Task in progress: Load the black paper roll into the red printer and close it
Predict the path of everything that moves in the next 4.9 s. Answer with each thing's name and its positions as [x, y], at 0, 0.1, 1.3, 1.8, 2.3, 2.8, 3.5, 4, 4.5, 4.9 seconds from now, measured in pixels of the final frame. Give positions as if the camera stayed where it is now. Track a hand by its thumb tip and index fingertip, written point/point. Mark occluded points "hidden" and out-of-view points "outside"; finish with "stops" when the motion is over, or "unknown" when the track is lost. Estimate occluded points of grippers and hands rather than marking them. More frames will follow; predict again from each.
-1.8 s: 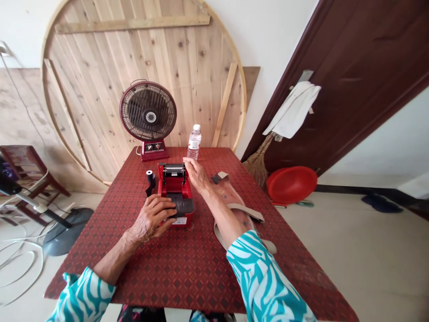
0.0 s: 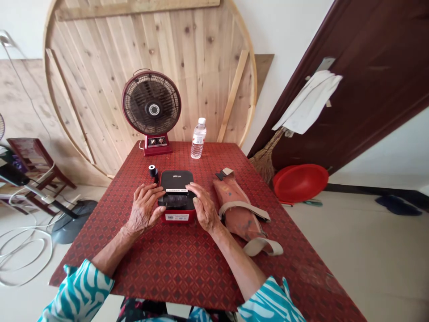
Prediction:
left hand: [164, 207]/[166, 194] [164, 206]/[166, 195] [164, 190]/[157, 190] [160, 194]/[158, 198] [162, 195]/[159, 194] [162, 194]/[159, 194] [161, 196]/[158, 194] [172, 178]/[169, 173] [175, 189]/[181, 185] [177, 189]/[176, 186]
right hand: [195, 199]/[186, 187] [195, 199]/[186, 187] [188, 186]/[189, 174] [189, 187]/[190, 175] [200, 187]/[195, 178] [200, 186]/[196, 178] [204, 188]/[200, 181] [199, 189]/[194, 184] stops

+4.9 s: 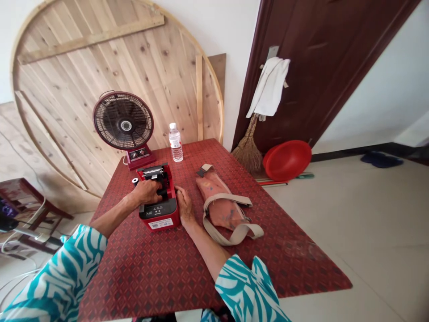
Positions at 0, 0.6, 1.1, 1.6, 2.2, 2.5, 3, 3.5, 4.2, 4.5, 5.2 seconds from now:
black paper roll: [161, 191] [156, 188] [111, 182] [126, 195] [123, 199] stops
black paper roll: [135, 182] [135, 182] [135, 182] [135, 182] [135, 182] [132, 186] [124, 197] [140, 205] [159, 198] [157, 199] [156, 202]
left hand: [160, 197]/[160, 195] [149, 193]/[156, 185] [113, 187]/[111, 181] [125, 201]/[123, 197] [119, 188]/[118, 179] unknown

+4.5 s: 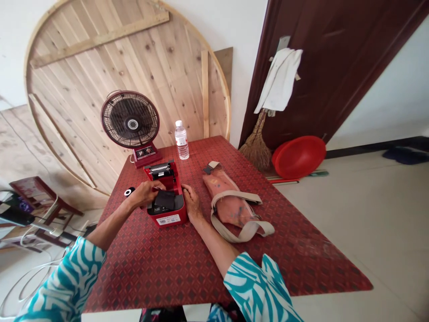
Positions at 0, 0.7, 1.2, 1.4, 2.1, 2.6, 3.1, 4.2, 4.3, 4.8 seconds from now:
red printer with black lid: [166, 197] [168, 196] [166, 197] [168, 196] [164, 202] [166, 202] [165, 206] [170, 201] [170, 202] [169, 198]
left hand: [159, 193]/[166, 192] [158, 214]/[165, 208] [162, 215]/[165, 210] [161, 216]/[164, 210] [155, 213]/[152, 196] [152, 211]/[156, 200] [144, 207]/[150, 198] [154, 203]/[154, 196] stops
right hand: [185, 190]/[179, 186] [185, 191]/[180, 187] [188, 181]/[184, 177] [182, 162]/[178, 159] [185, 192]/[174, 189] [186, 196]/[175, 190] [183, 197]/[176, 190] [190, 194]/[186, 186] stops

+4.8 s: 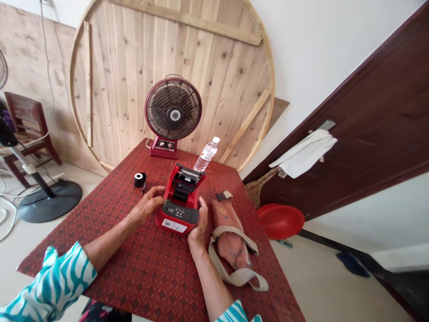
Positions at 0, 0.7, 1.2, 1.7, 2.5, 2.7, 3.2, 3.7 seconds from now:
black paper roll: [181, 192] [183, 192] [182, 194] [180, 193] [161, 166] [157, 161] [160, 172] [160, 172]
left hand: [166, 201]/[167, 190] [178, 197]/[184, 199] [180, 197]/[182, 197] [179, 200]/[183, 196] [157, 171]/[161, 166] [156, 162]/[159, 153] [154, 173]/[155, 167] [156, 174]/[159, 164]
right hand: [205, 210]/[201, 199] [202, 206]/[197, 197] [202, 206]/[196, 196] [201, 205]/[195, 196] stops

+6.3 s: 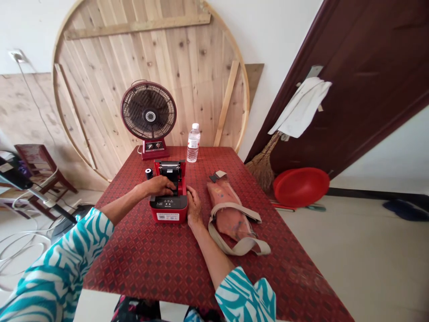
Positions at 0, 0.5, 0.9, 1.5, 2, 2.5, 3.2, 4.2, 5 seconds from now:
black paper roll: [170, 189] [165, 184] [167, 182] [167, 184] [168, 185] [164, 185] [163, 192] [166, 189] [158, 195]
left hand: [171, 194]/[177, 194] [161, 180]/[161, 176] [164, 174]/[161, 174] [164, 175]/[161, 174] [165, 179]/[165, 179] [162, 185]/[160, 185] [159, 210]/[163, 209] [161, 207]/[165, 206] [163, 224]/[168, 208]

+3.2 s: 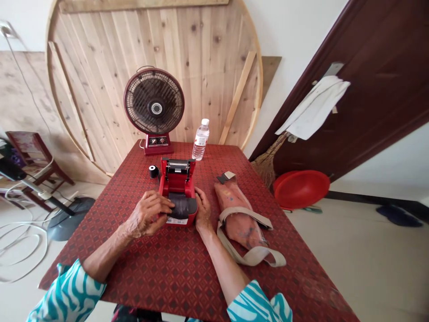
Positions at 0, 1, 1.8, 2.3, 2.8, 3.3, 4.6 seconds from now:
red printer with black lid: [178, 194] [178, 194] [179, 195] [175, 197] [175, 199] stops
left hand: [167, 215]/[172, 215] [169, 212]/[174, 212] [172, 232]/[176, 213] [171, 233]/[176, 214] [171, 233]/[175, 212] [165, 215]/[166, 192] [150, 199]/[156, 189]
right hand: [196, 195]/[193, 189] [196, 195]/[193, 189] [198, 194]/[195, 188] [196, 161]/[191, 155] [198, 202]/[191, 190] [199, 204]/[193, 192] [193, 208]/[186, 194]

